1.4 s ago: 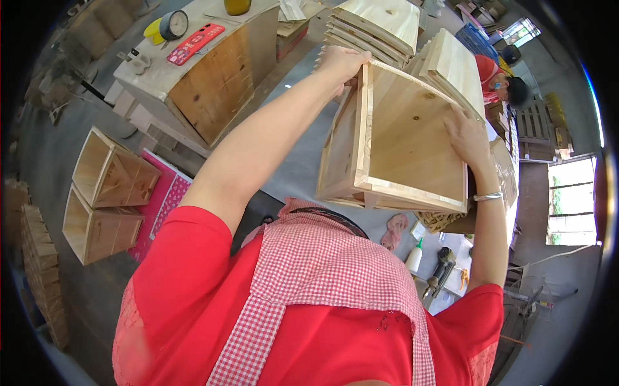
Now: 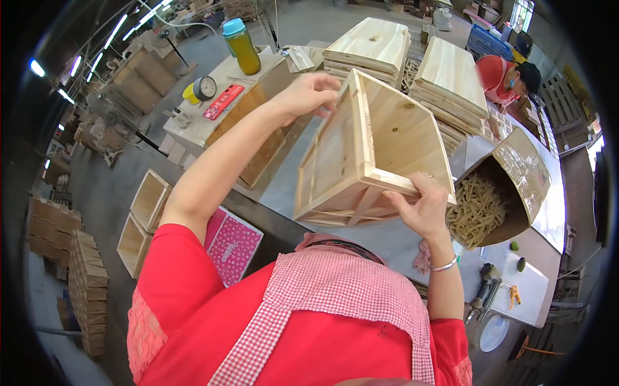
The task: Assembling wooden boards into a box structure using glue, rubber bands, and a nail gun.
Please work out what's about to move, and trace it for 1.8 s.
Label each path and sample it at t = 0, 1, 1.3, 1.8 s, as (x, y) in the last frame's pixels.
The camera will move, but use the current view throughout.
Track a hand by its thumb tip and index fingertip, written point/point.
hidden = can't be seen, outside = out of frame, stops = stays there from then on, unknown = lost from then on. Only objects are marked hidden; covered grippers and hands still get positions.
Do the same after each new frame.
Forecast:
open wooden box: (369, 152) (397, 188) (401, 193) (402, 192)
left hand: (342, 98)/(344, 94) (414, 174)/(413, 150) (421, 168)/(418, 154) (424, 163)/(423, 153)
right hand: (388, 195)/(406, 187) (440, 215)/(450, 201) (442, 199)/(446, 208) (443, 194)/(444, 204)

